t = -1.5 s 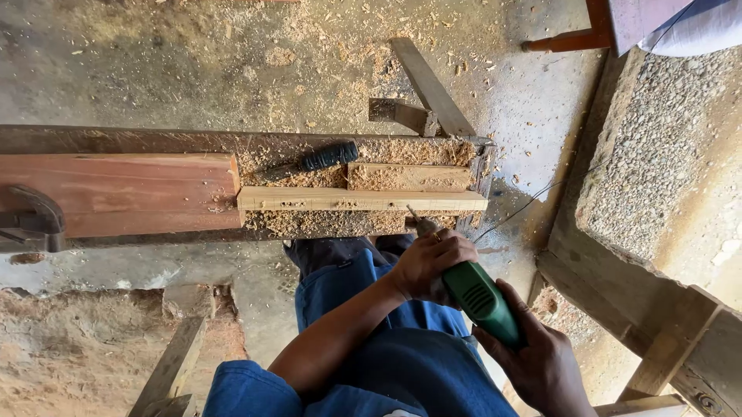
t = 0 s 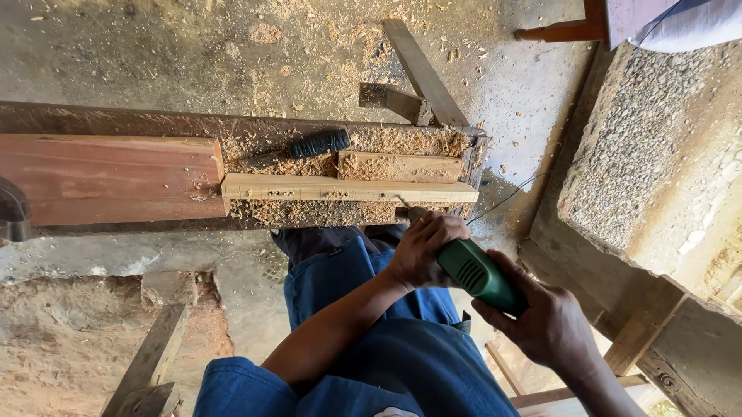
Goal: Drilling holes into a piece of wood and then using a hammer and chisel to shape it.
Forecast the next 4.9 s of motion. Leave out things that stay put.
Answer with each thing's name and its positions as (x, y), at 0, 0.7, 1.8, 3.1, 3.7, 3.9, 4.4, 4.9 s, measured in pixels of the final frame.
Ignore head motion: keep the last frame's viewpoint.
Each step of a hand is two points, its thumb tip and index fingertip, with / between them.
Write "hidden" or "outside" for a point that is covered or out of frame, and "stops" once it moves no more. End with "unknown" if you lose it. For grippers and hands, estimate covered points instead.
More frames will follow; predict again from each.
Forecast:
green corded electric drill: (466, 266) (457, 276) (461, 288) (444, 295) (440, 287) (442, 282) (456, 288) (438, 298)
left hand: (475, 277)/(465, 235) (462, 288)/(458, 245) (451, 306)/(471, 267) (383, 179)/(378, 179) stops
right hand: (476, 307)/(488, 247) (463, 318)/(484, 263) (461, 335)/(493, 293) (448, 347)/(473, 300) (438, 344)/(467, 295) (440, 339)/(469, 292) (464, 329)/(469, 314) (448, 336)/(450, 327)

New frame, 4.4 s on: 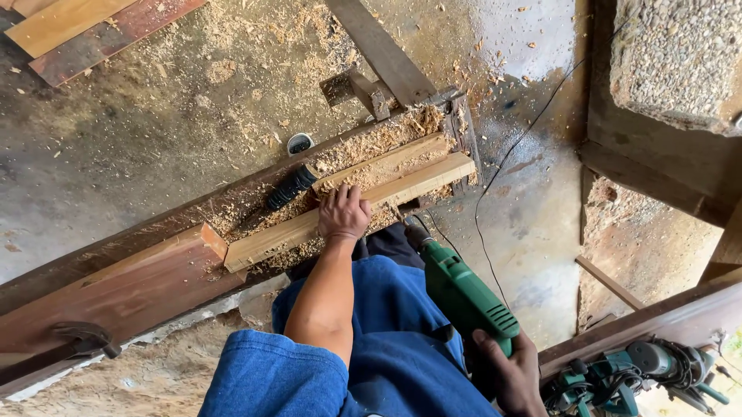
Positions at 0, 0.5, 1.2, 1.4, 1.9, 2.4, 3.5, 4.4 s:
green corded electric drill: (464, 295) (452, 305) (425, 286) (421, 283) (416, 281) (419, 279) (415, 275) (412, 281)
right hand: (478, 340)/(485, 317) (468, 346)/(473, 331) (438, 337)/(455, 279) (439, 337)/(449, 273) (441, 324)/(438, 267) (441, 325)/(437, 259) (438, 318)/(430, 255) (440, 329)/(431, 262)

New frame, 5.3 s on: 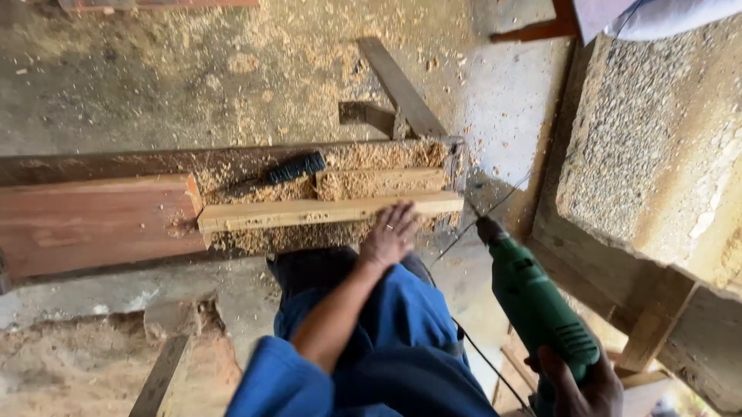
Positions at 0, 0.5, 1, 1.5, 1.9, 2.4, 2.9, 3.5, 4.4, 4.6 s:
green corded electric drill: (537, 303) (445, 312) (419, 299) (413, 292) (412, 287) (402, 282) (391, 274) (389, 268) (388, 264) (393, 269)
left hand: (411, 249)/(415, 213) (440, 342)/(448, 277) (430, 319)/(429, 275) (426, 306)/(418, 265) (427, 302)/(417, 260) (425, 290)/(407, 254) (414, 276)/(391, 243) (414, 267)/(386, 239) (314, 169)/(303, 171) (313, 168)/(303, 172)
right hand: (550, 350)/(567, 317) (457, 352)/(474, 302) (422, 339)/(439, 279) (415, 330)/(433, 267) (414, 329)/(429, 263) (406, 320)/(409, 258) (393, 311)/(391, 247) (392, 305)/(388, 240) (416, 314)/(394, 243) (424, 325)/(403, 251)

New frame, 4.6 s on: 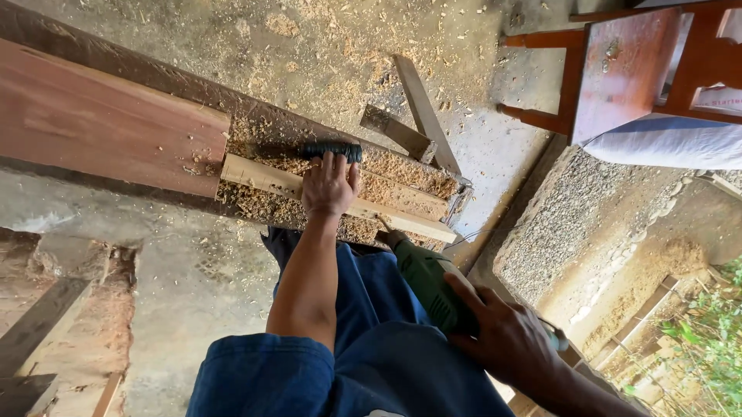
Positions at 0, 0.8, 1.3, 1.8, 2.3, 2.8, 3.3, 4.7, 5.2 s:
green corded electric drill: (434, 285) (477, 320) (454, 319) (451, 311) (451, 308) (450, 306) (446, 301) (438, 292) (438, 287)
left hand: (354, 167)/(339, 166) (364, 253)/(352, 198) (462, 334)/(467, 297) (458, 320)/(462, 286) (461, 317)/(462, 282) (461, 307)/(457, 279) (457, 300)/(451, 275) (444, 288)/(440, 266) (412, 265)/(414, 225)
right hand: (450, 342)/(448, 271) (487, 367)/(508, 329) (458, 356)/(478, 308) (452, 349)/(472, 298) (452, 346)/(472, 296) (451, 336)/(469, 293) (447, 333)/(465, 288) (438, 323)/(455, 278) (437, 323)/(453, 272)

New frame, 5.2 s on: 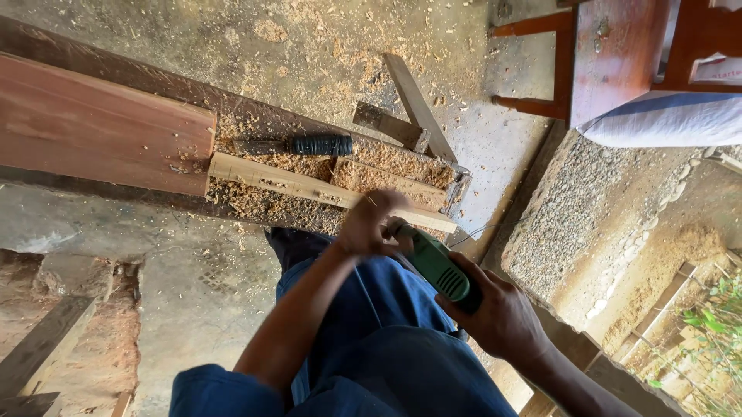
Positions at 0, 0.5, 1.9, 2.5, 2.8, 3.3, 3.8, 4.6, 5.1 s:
green corded electric drill: (436, 264) (438, 268) (450, 401) (480, 408) (487, 364) (492, 326) (502, 315) (505, 309) (504, 304)
left hand: (409, 247)/(408, 204) (374, 162)/(358, 148) (404, 353)/(438, 309) (486, 413)/(506, 395) (494, 350)/(510, 348) (495, 334)/(512, 314) (500, 318)/(518, 300) (506, 309)/(520, 291) (509, 303)/(521, 284)
right hand: (437, 302)/(450, 248) (449, 329)/(452, 258) outside/(467, 416) outside/(492, 383) (481, 412)/(509, 357) (493, 371)/(519, 316) (509, 358)/(530, 304) (511, 349)/(528, 296) (510, 345)/(525, 292)

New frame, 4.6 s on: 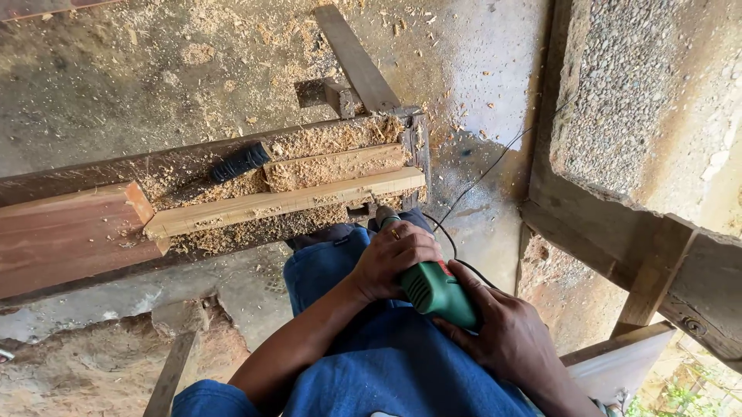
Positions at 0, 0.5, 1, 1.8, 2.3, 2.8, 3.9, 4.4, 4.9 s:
green corded electric drill: (427, 281) (426, 276) (426, 269) (414, 267) (414, 262) (410, 256) (424, 271) (511, 264) (468, 284)
left hand: (433, 279)/(438, 256) (435, 271)/(437, 248) (436, 273)/(435, 241) (418, 250)/(416, 237) (416, 246)/(413, 237) (331, 183)/(312, 160) (324, 168)/(301, 156) (366, 229)/(375, 192) (467, 300)/(479, 254)
right hand: (440, 325)/(452, 257) (442, 319)/(451, 252) (443, 313)/(448, 245) (428, 303)/(433, 240) (427, 299)/(433, 237) (436, 299)/(429, 238) (474, 320)/(455, 260) (534, 328)/(556, 270) (495, 332)/(498, 273)

